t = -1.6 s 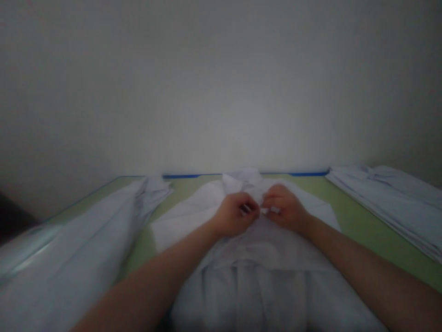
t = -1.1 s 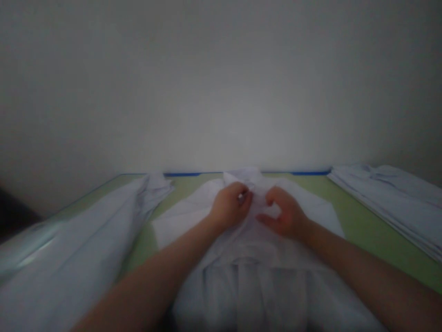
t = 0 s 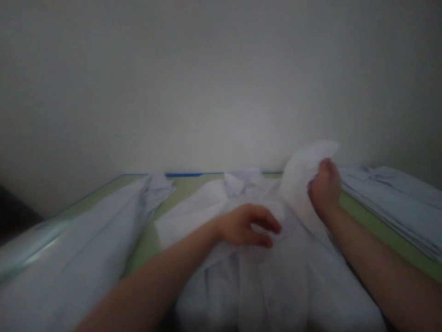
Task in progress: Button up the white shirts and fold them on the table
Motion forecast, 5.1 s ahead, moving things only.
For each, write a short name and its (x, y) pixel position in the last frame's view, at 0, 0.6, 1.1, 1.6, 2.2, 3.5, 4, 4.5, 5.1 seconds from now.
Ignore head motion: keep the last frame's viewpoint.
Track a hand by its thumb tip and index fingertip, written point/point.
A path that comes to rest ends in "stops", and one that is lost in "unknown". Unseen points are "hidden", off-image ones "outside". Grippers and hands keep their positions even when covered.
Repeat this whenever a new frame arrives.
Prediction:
left hand: (270, 244)/(274, 227) (256, 197)/(252, 189) (255, 193)/(250, 193) (259, 203)/(254, 194) (257, 203)/(248, 200) (254, 207)/(247, 205) (252, 210)/(248, 212) (255, 204)/(245, 206) (255, 203)/(246, 200)
right hand: (328, 159)/(308, 163) (265, 199)/(262, 211) (267, 195)/(263, 205) (268, 192)/(265, 196) (261, 202)/(257, 203) (262, 209)/(256, 208) (258, 208)/(255, 209) (258, 210)/(255, 209) (260, 207)/(257, 204)

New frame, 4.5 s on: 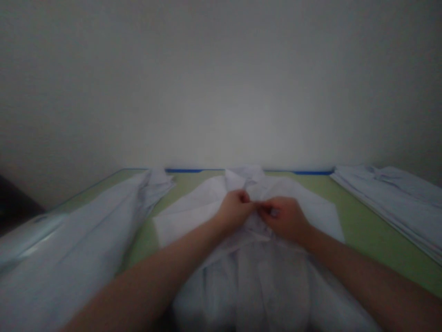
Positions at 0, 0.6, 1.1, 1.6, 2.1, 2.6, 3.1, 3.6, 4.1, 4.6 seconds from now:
left hand: (258, 205)/(247, 206) (258, 204)/(249, 200) (259, 213)/(251, 204) (254, 214)/(262, 199) (254, 215)/(262, 202) (260, 214)/(260, 204) (260, 210)/(255, 201) (259, 207)/(255, 199) (257, 210)/(264, 206) (259, 216)/(263, 217)
right hand: (261, 212)/(257, 210) (263, 208)/(260, 204) (265, 211)/(261, 207) (262, 213)/(258, 214) (262, 214)/(259, 213) (266, 213)/(262, 211) (266, 211)/(262, 209) (263, 212)/(259, 210) (266, 209)/(267, 212) (267, 217)/(269, 219)

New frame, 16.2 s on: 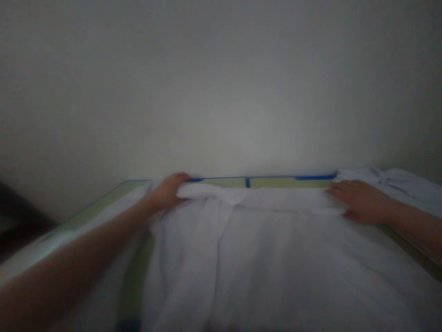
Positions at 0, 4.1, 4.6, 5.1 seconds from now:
right hand: (335, 215)/(319, 197) (331, 184)/(329, 181) (331, 193)/(327, 184) (300, 203)/(295, 187)

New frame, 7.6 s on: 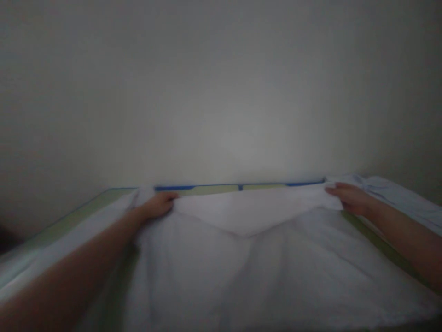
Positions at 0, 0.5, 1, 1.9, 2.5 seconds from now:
left hand: (170, 205)/(179, 205) (183, 199)/(183, 202) (185, 197)/(182, 193) (250, 241)/(247, 241) (258, 224)/(258, 212)
right hand: (324, 191)/(320, 192) (315, 202)/(312, 194) unknown

